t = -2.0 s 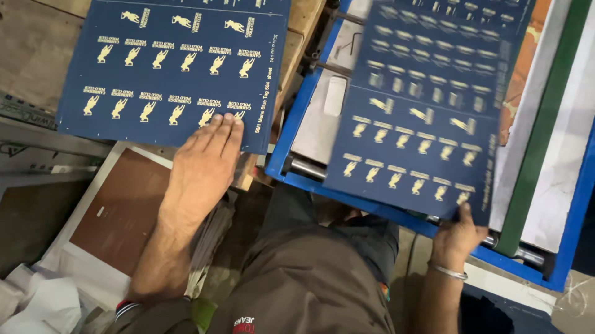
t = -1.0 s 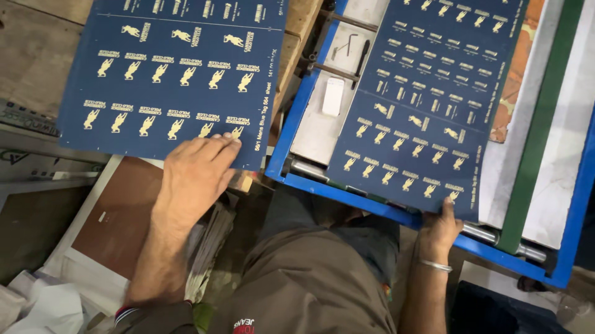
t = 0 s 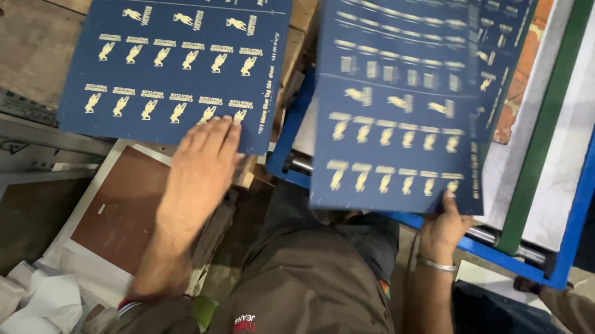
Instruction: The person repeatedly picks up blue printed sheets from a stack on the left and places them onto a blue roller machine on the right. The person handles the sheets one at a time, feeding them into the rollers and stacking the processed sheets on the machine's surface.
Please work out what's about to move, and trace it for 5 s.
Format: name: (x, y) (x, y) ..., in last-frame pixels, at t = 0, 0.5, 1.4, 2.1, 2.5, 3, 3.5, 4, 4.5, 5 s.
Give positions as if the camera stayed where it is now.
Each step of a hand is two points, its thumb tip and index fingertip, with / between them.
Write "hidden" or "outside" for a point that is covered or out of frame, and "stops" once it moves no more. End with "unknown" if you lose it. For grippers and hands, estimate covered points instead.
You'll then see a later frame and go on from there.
blue printed sheet: (398, 102) (413, 155) (467, 27) (467, 27) (467, 27) (467, 27) hidden hidden hidden hidden
blue printed sheet: (177, 63) (190, 61) (188, 65) (360, 102) (436, 132) (419, 147) (430, 96) (481, 5) stops
blue printed sheet: hidden hidden hidden (177, 66) (191, 65) (198, 62) (186, 67) (267, 83) (425, 104) (412, 152)
blue printed sheet: hidden hidden hidden hidden hidden hidden hidden (121, 67) (178, 64) (194, 67)
left hand: (244, 158)/(239, 125) (243, 158)/(247, 136) (216, 149)/(216, 125) (293, 195)/(291, 157) (241, 149)/(246, 127) (243, 157)/(249, 135) (240, 163)/(246, 136) (341, 205)/(344, 171) (241, 150)/(244, 121) (245, 166)/(246, 133)
right hand: (447, 192)/(459, 184) (438, 244)/(448, 237) (429, 196)/(420, 193) (420, 187)/(431, 172) (460, 220)/(469, 215) (440, 237)/(449, 232) (433, 188)/(429, 190) (360, 187)/(355, 167) (467, 198)/(478, 189) (447, 246)/(453, 239)

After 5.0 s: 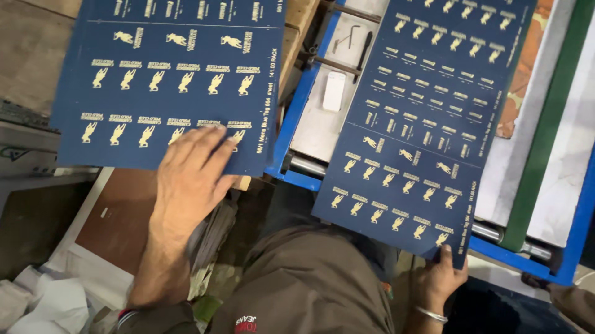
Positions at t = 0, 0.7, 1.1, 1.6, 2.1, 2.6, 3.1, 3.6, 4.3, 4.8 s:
blue printed sheet: (407, 153) (427, 91) (452, 19) (452, 19) (452, 19) (452, 19) hidden hidden hidden hidden
blue printed sheet: (172, 79) (168, 82) (224, 100) (392, 101) (411, 153) (418, 117) (408, 84) stops
blue printed sheet: hidden hidden (87, 86) (87, 86) (169, 75) (171, 77) (162, 78) (359, 83) (405, 148) (427, 106)
blue printed sheet: hidden hidden hidden hidden hidden hidden hidden (148, 87) (159, 76) (164, 72)
left hand: (234, 176)/(233, 143) (223, 177)/(229, 142) (290, 188)/(298, 162) (244, 169)/(237, 136) (237, 162)/(234, 130) (233, 165)/(233, 134) (225, 146)/(225, 126) (281, 183)/(266, 134) (233, 133)/(221, 117) (237, 160)/(233, 130)
right hand: (446, 245)/(453, 237) (436, 187)/(431, 193) (355, 199)/(344, 182) (448, 191)/(460, 182) (445, 245)/(451, 238) (456, 203)/(464, 199) (405, 184)/(395, 174) (415, 171)/(425, 156) (438, 236)/(447, 230) (457, 194)/(464, 190)

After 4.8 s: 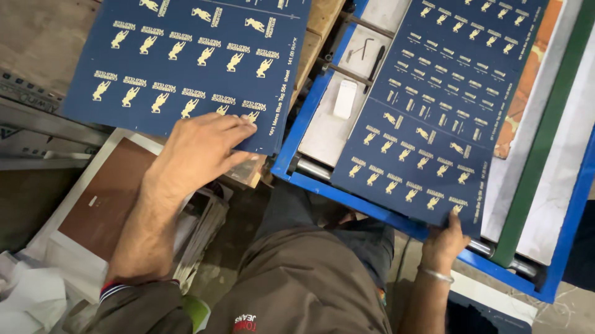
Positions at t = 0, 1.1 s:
blue printed sheet: (430, 125) (437, 57)
blue printed sheet: (191, 65) (276, 84)
left hand: (252, 157)/(251, 128) (338, 204)/(343, 185)
right hand: (453, 212)/(460, 209) (369, 185)/(361, 177)

